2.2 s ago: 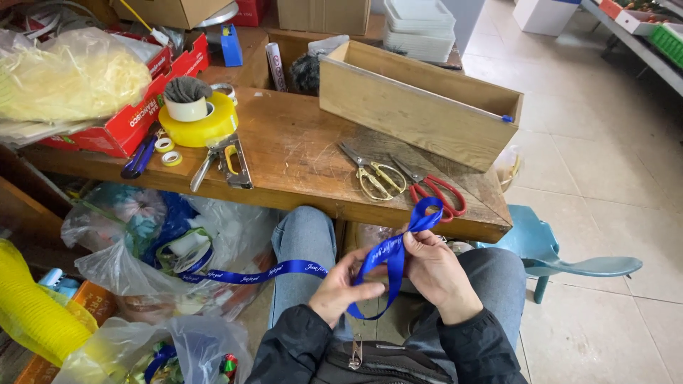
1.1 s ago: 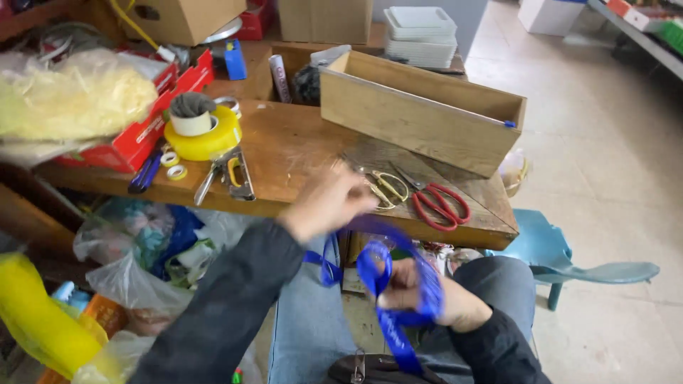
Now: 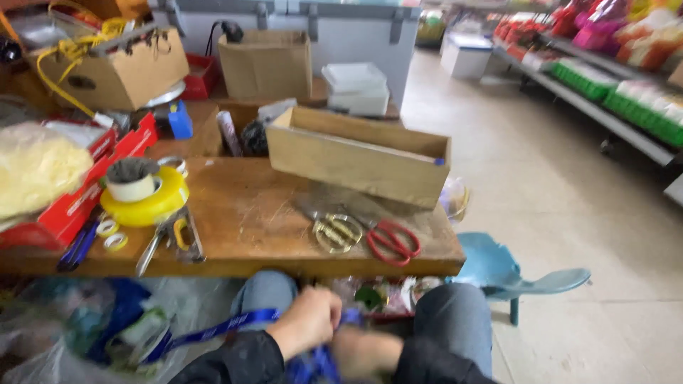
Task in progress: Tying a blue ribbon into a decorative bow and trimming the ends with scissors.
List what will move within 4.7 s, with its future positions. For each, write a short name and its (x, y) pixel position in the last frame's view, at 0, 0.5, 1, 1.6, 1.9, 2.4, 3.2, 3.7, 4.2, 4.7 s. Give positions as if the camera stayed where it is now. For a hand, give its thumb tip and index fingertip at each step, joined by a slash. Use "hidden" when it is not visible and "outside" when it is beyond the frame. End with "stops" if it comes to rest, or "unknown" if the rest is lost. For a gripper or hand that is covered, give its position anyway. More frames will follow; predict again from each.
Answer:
blue satin ribbon: (318, 357) (356, 316) (351, 320) (345, 322) (344, 326) (343, 326) (398, 319) (452, 240) (493, 226) (470, 225)
left hand: (318, 322)/(333, 328) (322, 313)/(323, 299) (325, 319)/(328, 300) (334, 331)/(332, 302) (336, 335)/(337, 303) (330, 338)/(339, 306) (377, 322)/(376, 332) (258, 316)/(259, 283) (385, 293)/(400, 302) (381, 251)/(374, 201)
right hand: (340, 361)/(342, 360) (354, 314)/(350, 308) (345, 316)/(344, 313) (343, 321)/(334, 311) (339, 325)/(331, 315) (333, 329)/(330, 320) (421, 314)/(394, 296) (495, 221)/(478, 217) (555, 180)/(524, 189) (498, 250)/(484, 218)

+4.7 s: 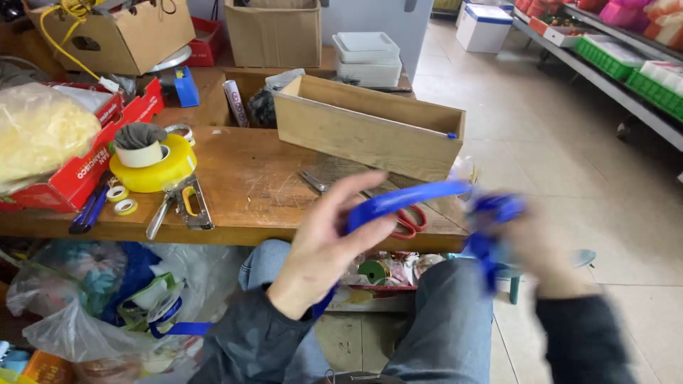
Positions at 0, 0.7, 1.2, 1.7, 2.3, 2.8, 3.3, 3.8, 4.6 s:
blue satin ribbon: (478, 208) (364, 282) (359, 288) (353, 290) (351, 290) (350, 295) (351, 295) (379, 262) (671, 221)
left hand: (389, 229)/(383, 180) (321, 275)/(315, 248) (327, 288)/(333, 277) (333, 295)/(336, 272) (335, 301)/(338, 274) (337, 304)/(340, 274) (334, 307)/(342, 271) (329, 312)/(336, 289) (305, 310)/(307, 316)
right hand: (503, 235)/(491, 202) (357, 284)/(356, 281) (352, 287)/(353, 284) (348, 288)/(343, 285) (346, 288)/(346, 289) (342, 294)/(337, 285) (341, 295)/(346, 284) (370, 256)/(374, 246) outside/(680, 248)

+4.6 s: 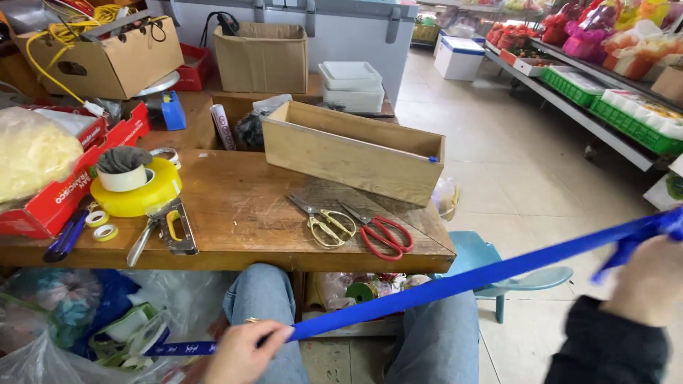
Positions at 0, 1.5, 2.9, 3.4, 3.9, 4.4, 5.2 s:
blue satin ribbon: (630, 233) (340, 343) (342, 310) (342, 315) (344, 315) (335, 310) (404, 261)
left hand: (291, 331)/(292, 337) (313, 296)/(316, 292) (321, 312)/(321, 284) (329, 324)/(331, 293) (329, 327)/(333, 294) (294, 305)/(281, 268) (352, 270)/(353, 272)
right hand: (648, 254)/(643, 258) (328, 322)/(322, 318) (332, 311)/(333, 301) (332, 312)/(332, 302) (330, 316)/(332, 306) (363, 316)/(349, 298) (433, 233)/(420, 232)

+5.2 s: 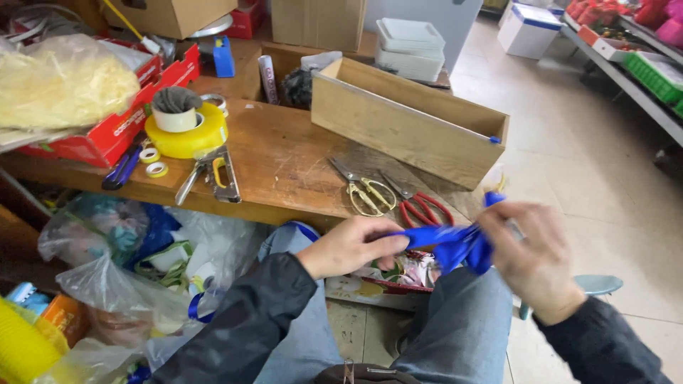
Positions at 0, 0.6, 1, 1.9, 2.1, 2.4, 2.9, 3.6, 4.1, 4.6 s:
blue satin ribbon: (459, 243) (445, 257) (449, 245) (413, 267) (398, 270) (398, 271) (394, 274) (389, 278) (403, 260) (390, 281)
left hand: (403, 244)/(401, 245) (350, 246)/(348, 239) (358, 251)/(356, 240) (375, 284)/(382, 245) (375, 291)/(378, 247) (374, 298)/(379, 242) (376, 306)/(385, 247) (368, 301)/(382, 244) (366, 293)/(362, 237) (379, 257)/(384, 250)
right hand: (496, 219)/(481, 216) (433, 252)/(433, 246) (459, 232)/(453, 225) (405, 267)/(398, 261) (388, 270)/(382, 262) (386, 268)/(378, 258) (380, 271)/(372, 274) (375, 271)/(376, 261) (392, 257)/(388, 247) (375, 273)/(376, 266)

